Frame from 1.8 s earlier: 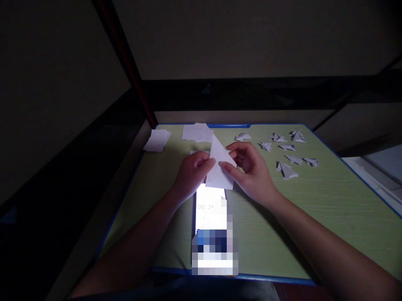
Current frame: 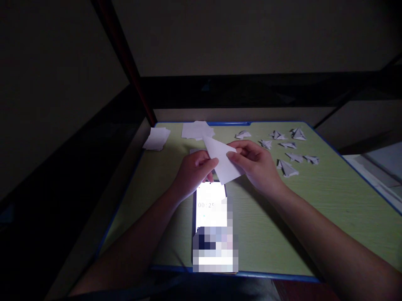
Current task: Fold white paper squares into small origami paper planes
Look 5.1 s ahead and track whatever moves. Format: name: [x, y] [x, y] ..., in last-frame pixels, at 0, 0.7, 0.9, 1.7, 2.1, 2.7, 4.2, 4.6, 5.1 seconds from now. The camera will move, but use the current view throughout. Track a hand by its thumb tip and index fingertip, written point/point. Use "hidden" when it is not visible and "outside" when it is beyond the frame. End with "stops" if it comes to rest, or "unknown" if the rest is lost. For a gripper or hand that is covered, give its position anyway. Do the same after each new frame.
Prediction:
left hand: [219, 162]/[217, 167] [215, 158]/[210, 167] [219, 165]/[217, 166] [216, 164]/[215, 166] [213, 165]/[213, 167] [216, 156]/[214, 164] [211, 164]/[213, 158] [214, 170]/[218, 159] [219, 171]/[218, 151]
right hand: [227, 154]/[228, 149] [227, 154]/[225, 156] [227, 155]/[226, 157] [226, 157]/[226, 157] [226, 157]/[226, 157] [226, 157]/[226, 157] [223, 161]/[222, 150] [224, 156]/[221, 149] [222, 160]/[219, 147]

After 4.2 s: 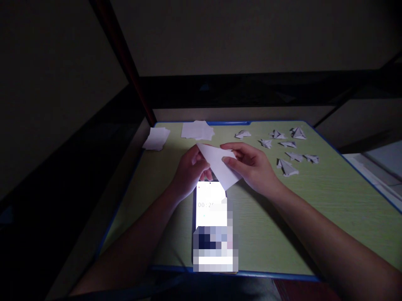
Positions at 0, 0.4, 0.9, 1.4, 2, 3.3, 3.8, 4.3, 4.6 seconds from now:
white creased paper sheet: [220, 164] [222, 165] [223, 163] [221, 159] [220, 164] [218, 169] [220, 172] [217, 178] [218, 183]
left hand: [211, 164]/[213, 157] [214, 169]/[218, 158] [219, 170]/[217, 151] [220, 164]/[211, 138] [216, 162]/[216, 157] [218, 163]/[219, 164] [221, 156]/[220, 162] [213, 146]/[231, 162] [222, 154]/[234, 166]
right hand: [223, 160]/[221, 150] [224, 156]/[220, 148] [221, 159]/[219, 147] [221, 162]/[219, 147] [228, 152]/[229, 161] [228, 156]/[231, 154] [230, 152]/[232, 154] [225, 159]/[230, 159] [224, 160]/[230, 160]

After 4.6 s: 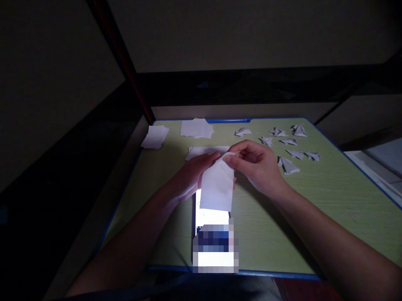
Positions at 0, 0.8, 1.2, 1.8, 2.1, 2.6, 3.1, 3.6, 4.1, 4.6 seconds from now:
white creased paper sheet: [217, 181] [215, 180] [214, 178] [217, 177] [219, 180] [224, 177] [222, 177] [221, 174] stops
left hand: [222, 152]/[234, 164] [222, 158]/[220, 166] [220, 155]/[219, 163] [224, 159]/[221, 166] [226, 161]/[222, 169] [226, 163]/[220, 174] [226, 164]/[222, 173] [221, 159]/[216, 173] [222, 163]/[218, 170] [218, 161]/[209, 174]
right hand: [223, 158]/[230, 158] [233, 147]/[236, 150] [236, 141]/[234, 148] [226, 150]/[225, 162] [226, 153]/[226, 161] [230, 148]/[231, 160] [228, 149]/[229, 160] [223, 154]/[229, 165] stops

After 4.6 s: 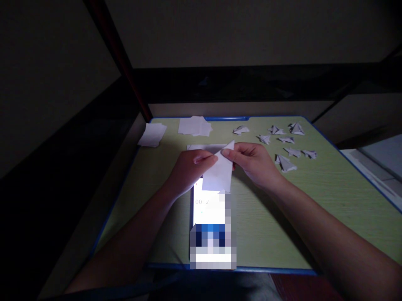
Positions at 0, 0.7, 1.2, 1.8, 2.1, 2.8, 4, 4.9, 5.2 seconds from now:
white creased paper sheet: [219, 170] [219, 169] [220, 171] [222, 172] [223, 173] [218, 164] [219, 158] [218, 164] [218, 165]
left hand: [216, 159]/[206, 172] [216, 160]/[211, 169] [217, 162]/[213, 170] [219, 163]/[215, 171] [220, 164]/[217, 170] [213, 156]/[211, 161] [208, 152]/[207, 157] [214, 157]/[215, 162] [215, 158]/[218, 161]
right hand: [222, 151]/[228, 163] [222, 151]/[226, 162] [225, 148]/[224, 150] [229, 145]/[227, 153] [231, 144]/[228, 146] [219, 157]/[228, 165] [224, 152]/[232, 162] [221, 153]/[216, 152] [226, 156]/[218, 157]

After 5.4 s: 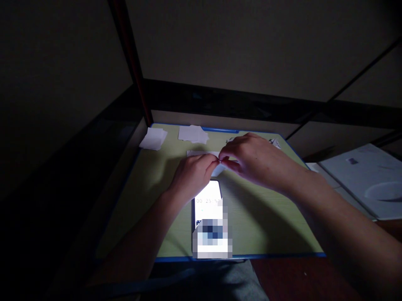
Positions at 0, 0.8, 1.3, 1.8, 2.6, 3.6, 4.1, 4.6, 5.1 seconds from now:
white creased paper sheet: [218, 169] [220, 168] [225, 171] [216, 153] [228, 164] [213, 140] [224, 148] stops
left hand: [216, 162]/[217, 166] [215, 162]/[217, 166] [219, 165]/[221, 169] [205, 149]/[208, 151] [219, 168]/[216, 172] [208, 149]/[200, 157] [218, 156]/[211, 163] [220, 157]/[214, 167] [220, 158]/[211, 166]
right hand: [224, 159]/[221, 165] [227, 157]/[224, 161] [236, 162]/[235, 167] unknown

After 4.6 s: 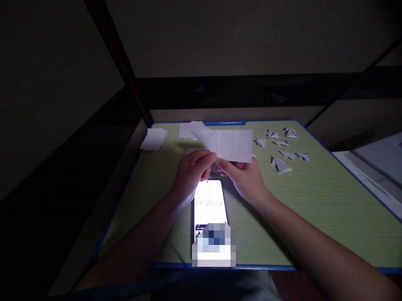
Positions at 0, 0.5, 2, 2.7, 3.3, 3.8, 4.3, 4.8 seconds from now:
white creased paper sheet: [225, 145] [221, 144] [221, 149] [222, 148] [222, 148] [221, 147] [210, 138] [208, 139]
left hand: [218, 155]/[212, 167] [218, 156]/[209, 166] [196, 147]/[191, 155] [192, 145]/[191, 153] [193, 144]/[190, 152] [200, 146]/[193, 157] [190, 143]/[184, 152] [189, 142]/[183, 152]
right hand: [214, 161]/[222, 169] [214, 162]/[222, 171] [217, 164]/[221, 167] [218, 163]/[221, 167] [218, 163]/[221, 165] [217, 164]/[222, 168] [235, 168]/[235, 159] [224, 226]/[220, 196]

